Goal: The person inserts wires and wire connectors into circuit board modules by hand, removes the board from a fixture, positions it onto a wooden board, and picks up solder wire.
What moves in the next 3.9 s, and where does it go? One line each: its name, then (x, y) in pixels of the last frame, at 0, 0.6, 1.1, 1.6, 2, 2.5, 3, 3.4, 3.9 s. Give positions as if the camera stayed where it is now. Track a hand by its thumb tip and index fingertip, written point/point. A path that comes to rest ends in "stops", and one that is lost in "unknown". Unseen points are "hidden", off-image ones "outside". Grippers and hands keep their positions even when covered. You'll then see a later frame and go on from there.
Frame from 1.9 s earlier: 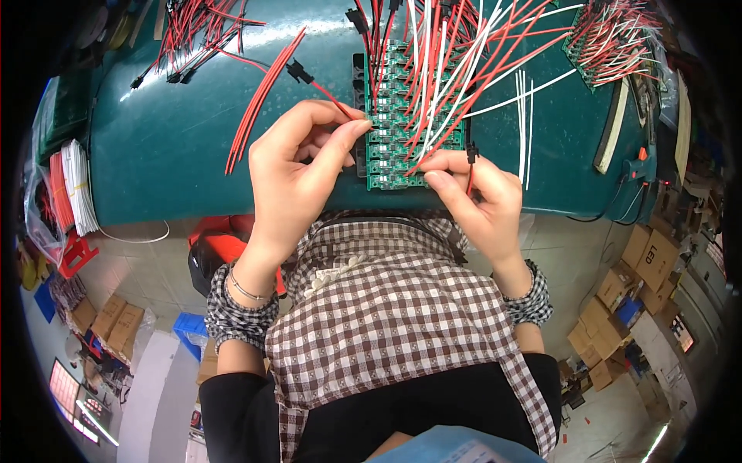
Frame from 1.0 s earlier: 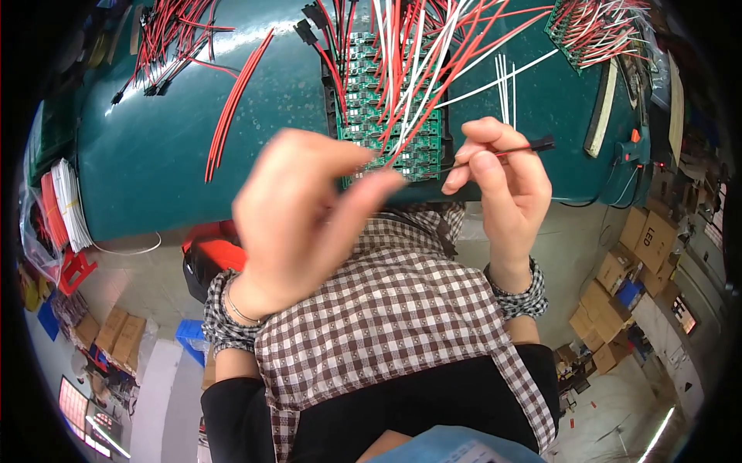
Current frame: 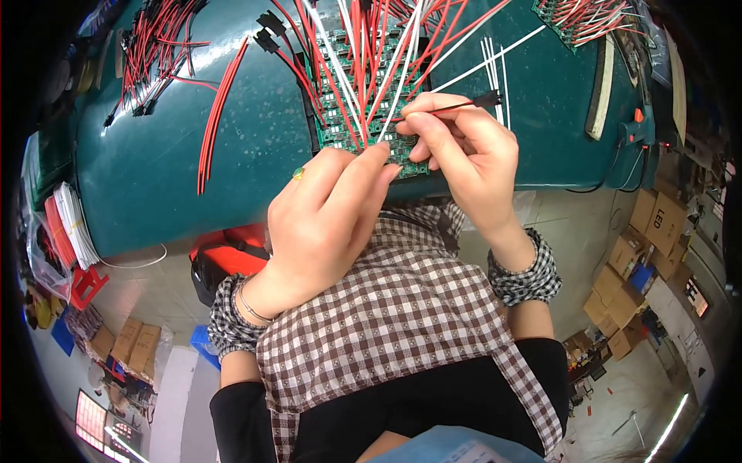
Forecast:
red-black wire with black connector: (445, 109) (446, 100) (442, 98) (441, 103) (419, 97) (394, 73) hidden hidden hidden
right hand: (417, 121)/(411, 116) (418, 113)/(411, 105) (416, 113)/(407, 111) (412, 115)/(407, 103) (392, 114)/(399, 111) (463, 100)/(473, 84) outside outside outside

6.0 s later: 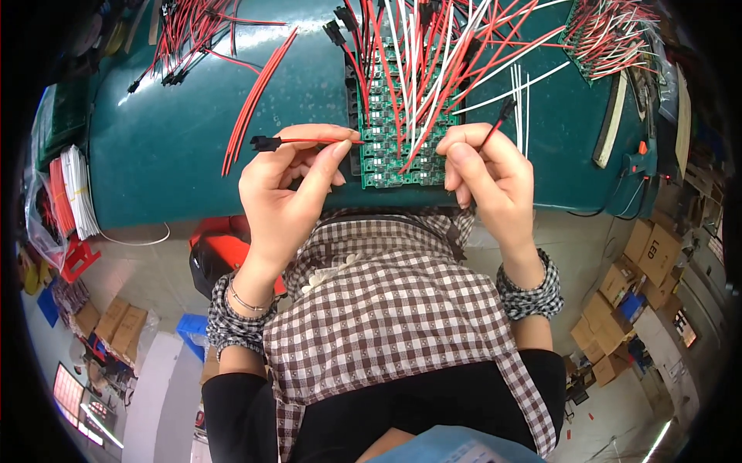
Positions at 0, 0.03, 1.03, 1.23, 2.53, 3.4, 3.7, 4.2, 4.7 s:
red-black wire with black connector: (305, 140) (306, 140) (310, 140) (341, 150) (331, 97) stops
red-black wire with black connector: (488, 137) (488, 137) (485, 135) (489, 135) (477, 132) (452, 131) (431, 99) (443, 99) (443, 99)
red-black wire with black connector: hidden hidden hidden hidden hidden hidden hidden (498, 6) outside
left hand: (338, 147)/(342, 138) (339, 148)/(342, 139) (343, 148)/(344, 136) (357, 144)/(357, 137) (356, 147)/(341, 134) (356, 149)/(342, 133) (351, 153)/(341, 135) (278, 138)/(270, 121) outside
right hand: (454, 147)/(438, 146) (454, 147)/(439, 146) (453, 145)/(437, 143) (467, 142)/(441, 147) (455, 136)/(449, 130) (433, 138)/(439, 132) (433, 131)/(442, 128) (509, 2)/(514, 3) outside

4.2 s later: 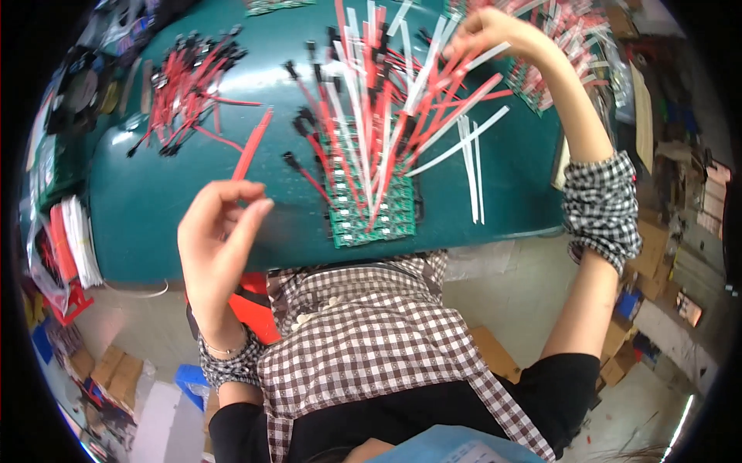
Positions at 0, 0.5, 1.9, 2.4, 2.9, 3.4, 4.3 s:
red-black wire with black connector: hidden (217, 61) (294, 225) (298, 223) (294, 223) (322, 260) (315, 248)
red-black wire with black connector: (446, 53) (487, 36) (432, 196) (420, 199) (394, 180) (385, 171) hidden
left hand: (263, 205)/(256, 190) (211, 54)/(202, 56) (307, 235)/(298, 227) (313, 232)/(306, 225) (313, 235)/(306, 226) (349, 275)/(343, 262) (340, 257)/(343, 238)
right hand: (455, 47)/(461, 47) (498, 16)/(494, 15) (399, 208)/(397, 198) (392, 209)/(393, 200) (388, 208)/(400, 197) (376, 264)/(369, 260) (371, 249)/(368, 238)

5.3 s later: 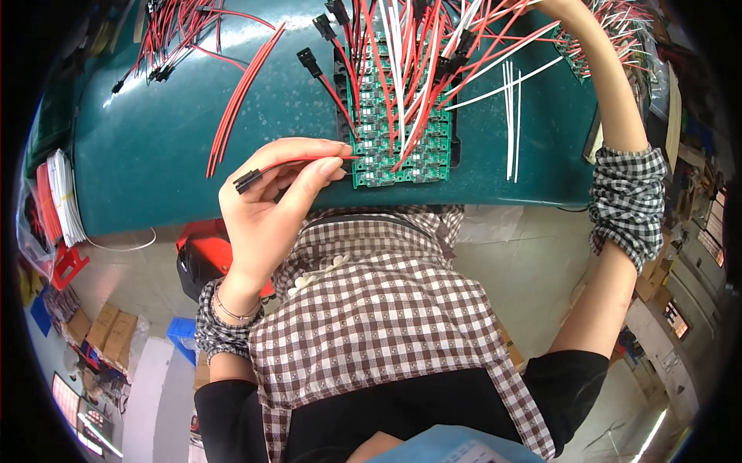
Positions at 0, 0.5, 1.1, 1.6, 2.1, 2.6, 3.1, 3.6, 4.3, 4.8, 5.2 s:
red-black wire with black connector: (296, 160) (299, 164) (307, 167) (334, 116) (340, 109) (331, 101) stops
red-black wire with black connector: hidden hidden hidden (633, 67) (540, 137) (490, 184) (479, 194) (469, 156) (472, 145) (480, 156) (474, 146)
red-black wire with black connector: hidden hidden hidden hidden hidden hidden hidden hidden (173, 42) (168, 47) (149, 62)
left hand: (330, 164)/(333, 145) (335, 167)/(337, 150) (342, 167)/(344, 152) (355, 137)/(346, 130) (356, 151)/(339, 153) (402, 210)/(411, 197) (401, 226)/(409, 208) (290, 147)/(287, 129) (164, 44)/(154, 43) (158, 67)/(155, 64) (122, 92)/(119, 87)
right hand: outside outside outside (665, 52)/(664, 42) (594, 154)/(604, 126) (519, 190)/(534, 146) (460, 201)/(452, 197) (438, 172)/(433, 171) (447, 157)/(434, 158) (447, 167)/(441, 163) (444, 161)/(438, 155)

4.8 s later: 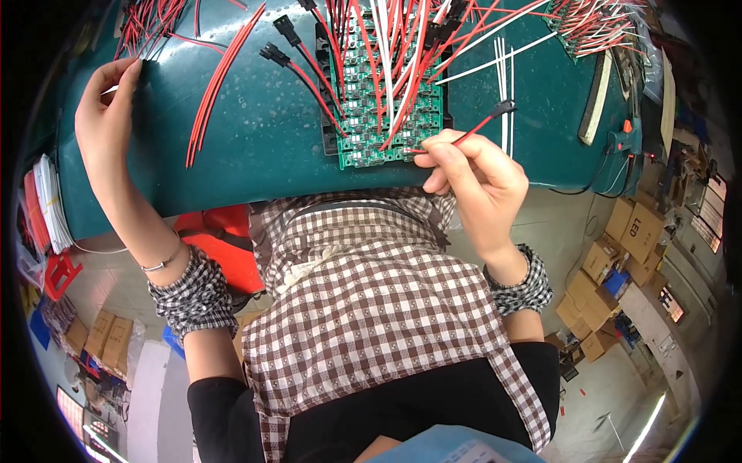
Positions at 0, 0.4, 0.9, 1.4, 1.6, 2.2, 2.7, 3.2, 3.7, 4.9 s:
red-black wire with black connector: (468, 133) (462, 123) (466, 122) (442, 135) (440, 108) hidden hidden (419, 106) stops
red-black wire with black connector: (146, 44) (127, 59) (143, 141) (216, 186) (245, 182) (289, 201) (309, 175) (320, 185) (273, 146) (280, 157)
left hand: (136, 64)/(133, 62) (100, 92)/(97, 87) (88, 169)/(93, 155) (176, 208)/(165, 185) (203, 204)/(187, 184) (263, 187)/(253, 183) (286, 164)/(275, 167) (353, 212)/(349, 195) (318, 156)/(315, 141) (320, 159)/(319, 146)
right hand: (434, 147)/(427, 144) (431, 142)/(424, 135) (440, 135)/(426, 133) (422, 138)/(424, 135) (405, 144)/(416, 137) (320, 242)/(321, 214) (385, 195)/(349, 175) (384, 203)/(367, 195) (404, 173)/(396, 161) (438, 149)/(419, 159)

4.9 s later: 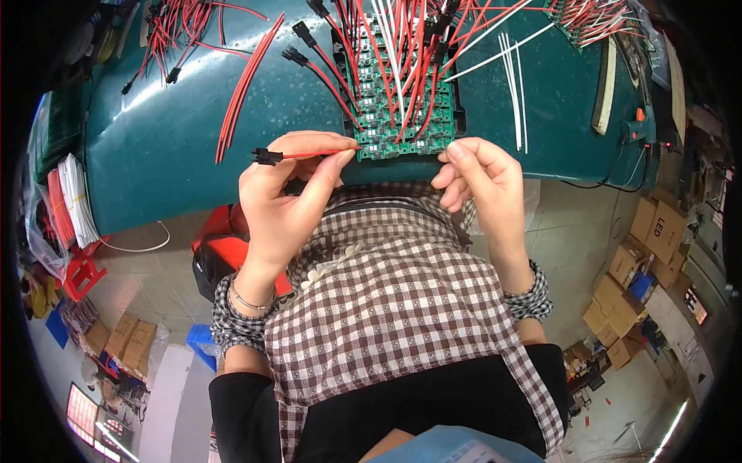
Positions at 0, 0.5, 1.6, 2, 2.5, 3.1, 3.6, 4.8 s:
red-black wire with black connector: (305, 154) (307, 149) (314, 156) (348, 117) (352, 109) stops
bunch of red wires: (240, 86) (240, 86) (240, 86) (240, 86) (240, 86) (240, 86) (240, 86) (143, 114)
bunch of white wires: (515, 91) (515, 91) (515, 91) (515, 91) (515, 91) (515, 91) (515, 91) (617, 117)
left hand: (343, 156)/(341, 142) (343, 155)/(340, 150) (341, 155)/(341, 146) (359, 146)/(345, 144) (341, 129)/(333, 123) (342, 134)/(338, 127) (240, 106)/(217, 94) (187, 117)/(189, 102)

